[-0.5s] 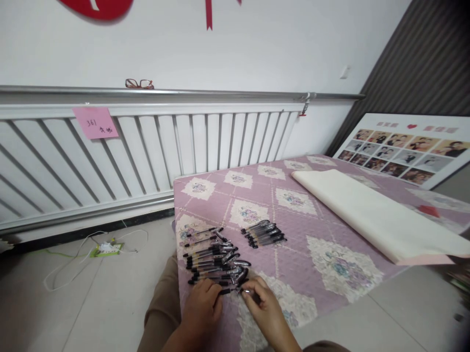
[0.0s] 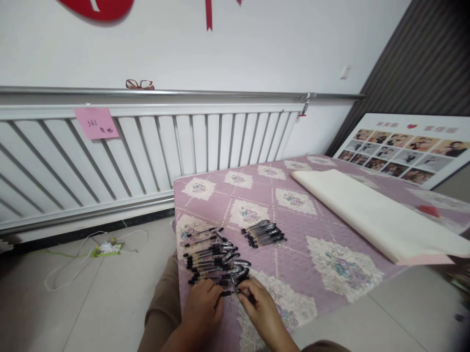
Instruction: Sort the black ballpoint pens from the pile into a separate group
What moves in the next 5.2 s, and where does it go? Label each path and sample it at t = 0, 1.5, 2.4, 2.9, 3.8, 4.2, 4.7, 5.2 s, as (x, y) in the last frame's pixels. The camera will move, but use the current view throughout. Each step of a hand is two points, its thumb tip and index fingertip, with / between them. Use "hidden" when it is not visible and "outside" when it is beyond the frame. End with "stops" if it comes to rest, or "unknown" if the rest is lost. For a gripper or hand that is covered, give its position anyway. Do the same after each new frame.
black ballpoint pen: (219, 293) (233, 278) (269, 246) (277, 247) stops
left hand: (216, 296)/(223, 295) (217, 287)/(225, 284) (216, 292)/(225, 289) (217, 290)/(226, 289) (218, 284)/(227, 282) (230, 287)/(232, 285) (227, 289)/(230, 286) (229, 290)/(232, 281)
right hand: (242, 294)/(240, 295) (254, 277)/(252, 281) (272, 250)/(266, 243) (270, 251)/(267, 248) (243, 284)/(242, 275) (240, 282)/(238, 286) stops

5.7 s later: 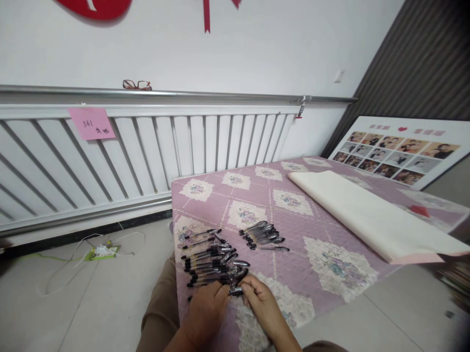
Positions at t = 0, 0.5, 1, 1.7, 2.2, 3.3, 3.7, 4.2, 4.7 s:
black ballpoint pen: (217, 294) (217, 295) (219, 295) (219, 294) (222, 305) (219, 292) (214, 278) (209, 258) (209, 258)
clear and black pen cap: hidden hidden hidden hidden (248, 297) (235, 288) (229, 273) (222, 253) (223, 253)
left hand: (225, 294)/(229, 291) (228, 294)/(231, 285) (225, 295)/(228, 294) (225, 294)/(228, 293) (224, 308)/(227, 308) (218, 293)/(225, 290) (215, 279)/(222, 277) (211, 260)/(217, 259) (211, 259)/(216, 257)
right hand: (241, 281)/(241, 291) (243, 282)/(242, 293) (239, 289)/(236, 293) (239, 288)/(238, 292) (240, 296)/(241, 301) (233, 282)/(230, 250) (223, 273)/(217, 244) (217, 255)/(213, 234) (219, 256)/(220, 234)

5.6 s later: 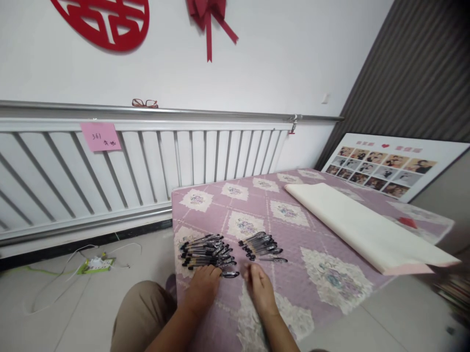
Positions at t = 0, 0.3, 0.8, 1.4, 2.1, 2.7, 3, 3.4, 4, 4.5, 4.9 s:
black ballpoint pen: (216, 275) (216, 276) (215, 279) (218, 282) (212, 276) (206, 269) (205, 268) (210, 275) stops
clear and black pen cap: (231, 274) (231, 275) (232, 280) (236, 280) (245, 272) (233, 289) stops
left hand: (218, 276)/(220, 275) (219, 277)/(220, 275) (222, 283)/(223, 283) (221, 285)/(221, 287) (215, 279)/(222, 273) (210, 267)/(215, 262) (211, 268)/(216, 263) (215, 278)/(222, 273) (220, 280)/(222, 280) stops
right hand: (252, 265)/(244, 270) (244, 267)/(240, 271) (230, 279)/(229, 283) (232, 280)/(232, 285) (240, 274)/(239, 273) (233, 273)/(234, 284) (230, 270)/(226, 271) (237, 265)/(233, 266) (229, 274)/(233, 283) stops

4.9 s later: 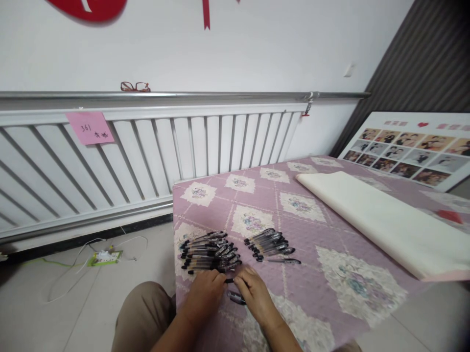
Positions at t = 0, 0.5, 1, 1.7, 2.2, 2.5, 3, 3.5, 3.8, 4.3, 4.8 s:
right hand: (235, 277)/(236, 285) (235, 279)/(235, 281) (235, 278)/(234, 278) (235, 277)/(234, 282) (237, 276)/(235, 275) (239, 276)/(236, 274) (237, 280)/(233, 277) (232, 283)/(230, 284) (237, 276)/(235, 279) (237, 276)/(232, 273) (237, 305)/(235, 299)

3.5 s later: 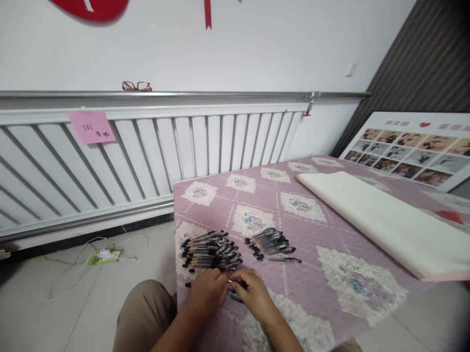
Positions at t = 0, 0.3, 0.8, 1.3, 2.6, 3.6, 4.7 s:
black ballpoint pen: (284, 259) (284, 259) (284, 259) (284, 259) (273, 262) (245, 277) (225, 288)
clear and black pen cap: (237, 296) (237, 296) (237, 296) (239, 299) (235, 278) stops
clear and black pen cap: hidden hidden hidden hidden hidden (262, 285) (246, 292)
left hand: (225, 283)/(225, 285) (221, 279)/(222, 283) (226, 282)/(226, 283) (223, 281)/(225, 282) (219, 276)/(227, 275) (226, 284)/(231, 275) (233, 290)/(234, 290)
right hand: (233, 282)/(231, 282) (237, 275)/(236, 277) (238, 274)/(232, 272) (237, 303)/(235, 297) (284, 267)/(283, 258) (259, 285)/(254, 280) (241, 292)/(237, 291)

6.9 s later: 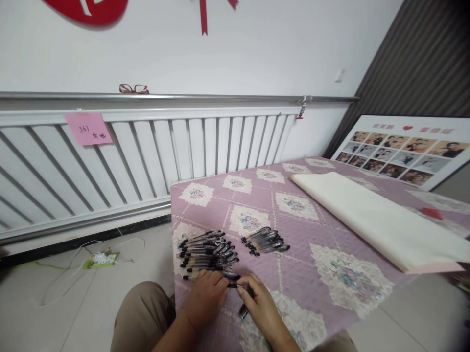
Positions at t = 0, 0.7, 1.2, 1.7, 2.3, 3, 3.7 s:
left hand: (226, 286)/(227, 287) (225, 288)/(227, 287) (224, 286)/(226, 286) (225, 288)/(227, 288) (226, 290)/(228, 289) (221, 290)/(236, 279) (216, 285)/(230, 274)

